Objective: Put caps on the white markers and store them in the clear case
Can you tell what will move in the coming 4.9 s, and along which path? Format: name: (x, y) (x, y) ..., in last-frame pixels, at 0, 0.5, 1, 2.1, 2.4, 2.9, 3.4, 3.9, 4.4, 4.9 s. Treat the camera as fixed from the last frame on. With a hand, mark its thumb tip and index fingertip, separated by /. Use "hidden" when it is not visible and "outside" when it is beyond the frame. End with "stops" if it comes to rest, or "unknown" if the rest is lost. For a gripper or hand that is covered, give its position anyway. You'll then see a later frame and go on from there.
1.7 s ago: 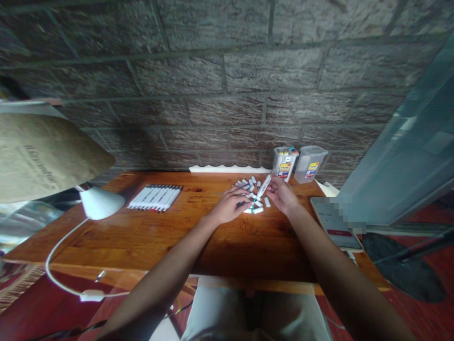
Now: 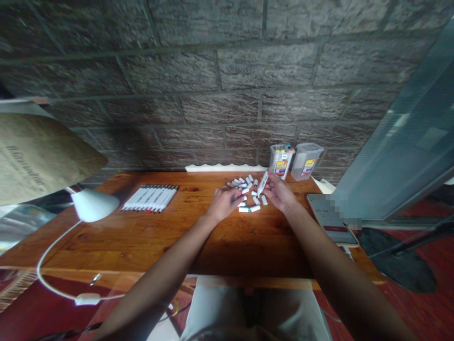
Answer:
white marker: (263, 183) (263, 183) (263, 183) (265, 182) (265, 183) (267, 179) (276, 179) (263, 181) (265, 179) (266, 176)
white marker cap with green end: (245, 209) (245, 209) (245, 209) (247, 234) (247, 207) (246, 206) (246, 206) hidden hidden hidden
left hand: (245, 198)/(242, 198) (247, 200)/(243, 206) (244, 199)/(245, 200) (242, 233)/(250, 231) (247, 211)/(249, 207) (244, 199)/(248, 190) (246, 205)/(246, 197) (249, 205)/(246, 197) (248, 200)/(240, 193) (248, 202)/(240, 197)
right hand: (266, 170)/(268, 177) (266, 170)/(267, 176) (266, 169)/(267, 176) (269, 168)/(269, 175) (268, 168)/(269, 175) (272, 167)/(270, 174) (280, 160)/(277, 176) (268, 166)/(266, 174) (261, 175)/(260, 176) (260, 175)/(259, 177)

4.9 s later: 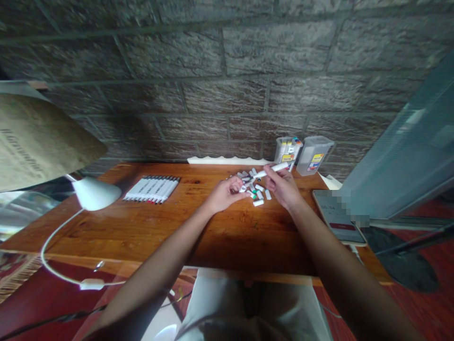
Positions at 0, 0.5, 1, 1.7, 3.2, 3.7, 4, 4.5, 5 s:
white marker: (272, 170) (273, 173) (269, 176) (287, 169) (262, 176) (261, 181) (271, 169) (264, 178) (277, 170)
left hand: (252, 197)/(243, 192) (250, 195)/(245, 191) (249, 193)/(246, 195) stops
right hand: (266, 169)/(265, 172) (261, 170)/(259, 180) (256, 174)/(256, 179) (276, 165)/(274, 178) (253, 184)/(257, 175) (259, 176)/(257, 171) (263, 172)/(257, 171) (252, 182)/(248, 181) (265, 170)/(262, 173)

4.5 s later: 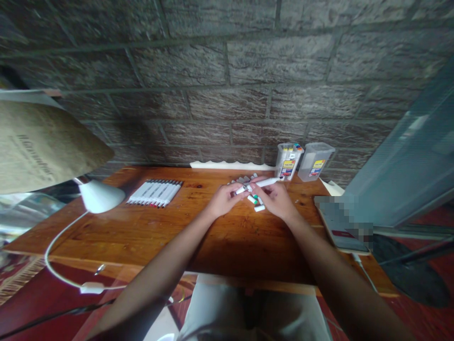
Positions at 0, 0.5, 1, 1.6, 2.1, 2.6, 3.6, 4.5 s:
white marker: (265, 183) (279, 175) (280, 175) (239, 214) (241, 211) (272, 178) (261, 175) (261, 177)
white marker cap with purple end: (240, 190) (240, 190) (242, 193) (231, 179) (231, 180) (237, 188) (233, 179) (236, 187)
left hand: (249, 195)/(248, 195) (250, 194)/(248, 197) (251, 197)/(250, 197) (238, 181)/(239, 183) (238, 182)/(239, 182) (244, 191)/(244, 192) (241, 179)/(245, 182) (247, 190)/(247, 193)
right hand: (253, 187)/(249, 186) (266, 175)/(263, 177) (268, 174)/(265, 179) (228, 220)/(237, 227) (231, 214)/(239, 223) (262, 176)/(260, 182) (263, 179)/(265, 179) (270, 173)/(270, 179)

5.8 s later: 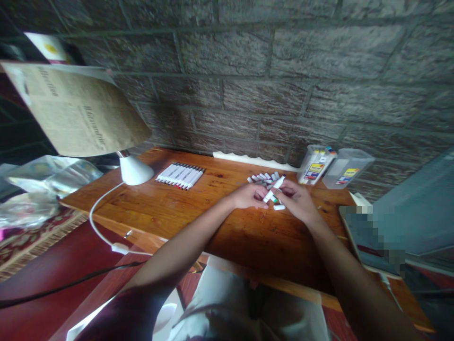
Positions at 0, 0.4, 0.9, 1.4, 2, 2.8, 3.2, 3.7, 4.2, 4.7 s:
white marker: (275, 189) (276, 187) (276, 186) (258, 177) (258, 180) (266, 184) (266, 183) (272, 184) (259, 179) (263, 182)
white marker cap with purple end: (267, 197) (267, 198) (270, 195) (257, 194) (256, 195) (253, 198) (254, 197) (256, 196) (240, 173) (250, 184)
white marker cap with purple end: hidden hidden hidden hidden hidden (283, 170) (284, 170) (286, 174) (276, 182) (276, 179)
left hand: (270, 210)/(270, 202) (266, 206)/(267, 200) (271, 203)/(273, 201) (262, 194)/(261, 194) (259, 195)/(261, 194) (260, 198)/(255, 199) (261, 197)/(258, 199) (266, 199)/(267, 195) (254, 166)/(255, 171) (265, 188)/(263, 187)
right hand: (272, 192)/(271, 189) (273, 192)/(272, 188) (272, 192)/(268, 189) (279, 183)/(275, 181) (264, 189)/(263, 189) (288, 173)/(286, 168) (289, 172)/(288, 168) (289, 172)/(287, 167) (280, 178)/(277, 184) (281, 178)/(277, 174)

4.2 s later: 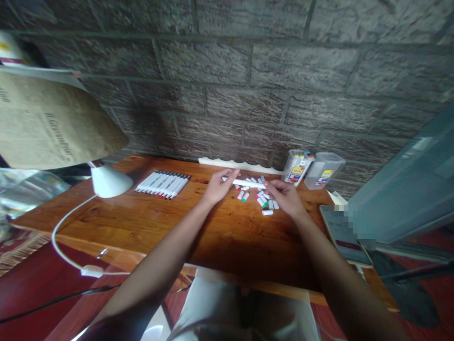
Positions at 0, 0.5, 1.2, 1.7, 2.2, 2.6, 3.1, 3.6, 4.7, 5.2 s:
white marker: (245, 184) (249, 186) (249, 187) (249, 193) (252, 194) (257, 194) (257, 194) (255, 191) (241, 179) (249, 190)
white marker cap with purple end: (226, 179) (237, 189) (240, 191) (238, 197) (240, 200) (243, 208) (253, 208) (253, 205) (253, 190) (246, 203)
white marker cap with purple end: (262, 187) (261, 184) (260, 184) (260, 189) (262, 187) (265, 185) (262, 182) (258, 177) (229, 165) (252, 178)
left hand: (240, 171)/(241, 177) (251, 192)/(250, 192) (251, 192)/(250, 192) (250, 185)/(250, 191) (256, 192)/(255, 198) (259, 201)/(263, 195) (262, 202)/(265, 201) (261, 200)/(263, 199) (241, 173)/(237, 167) (254, 194)/(252, 187)
right hand: (265, 182)/(263, 188) (265, 182)/(263, 178) (262, 184)/(261, 183) (261, 186)/(259, 188) (264, 182)/(261, 187) (266, 181)/(263, 183) (261, 184)/(256, 178) (256, 183)/(253, 178) (254, 196)/(250, 191) (257, 194)/(254, 193)

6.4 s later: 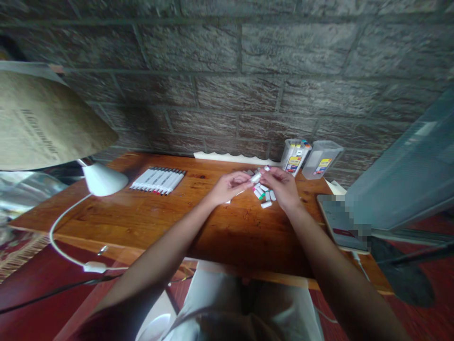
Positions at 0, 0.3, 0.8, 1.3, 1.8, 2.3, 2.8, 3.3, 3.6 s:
white marker: (253, 180) (268, 174) (265, 175) (260, 176) (255, 183) (255, 188) (265, 190) (260, 188) (265, 188)
white marker cap with purple end: (228, 202) (225, 201) (241, 194) (244, 193) (250, 200) hidden hidden hidden (251, 194)
white marker cap with purple end: (265, 170) (286, 166) (284, 164) (275, 164) (262, 170) (259, 174) (274, 182) (269, 182) (282, 181)
left hand: (252, 187)/(251, 182) (234, 201)/(234, 196) (247, 195)/(245, 192) (250, 194)/(247, 191) (256, 204)/(253, 195) (256, 206)/(253, 202) (251, 192)/(250, 194) (250, 190)/(248, 195) (253, 193)/(248, 199)
right hand: (263, 171)/(263, 172) (282, 160)/(282, 168) (280, 161)/(281, 166) (270, 167)/(271, 167) (258, 173)/(256, 174) (253, 179)/(257, 177) (261, 171)/(267, 190) (258, 170)/(265, 190) (273, 168)/(274, 185)

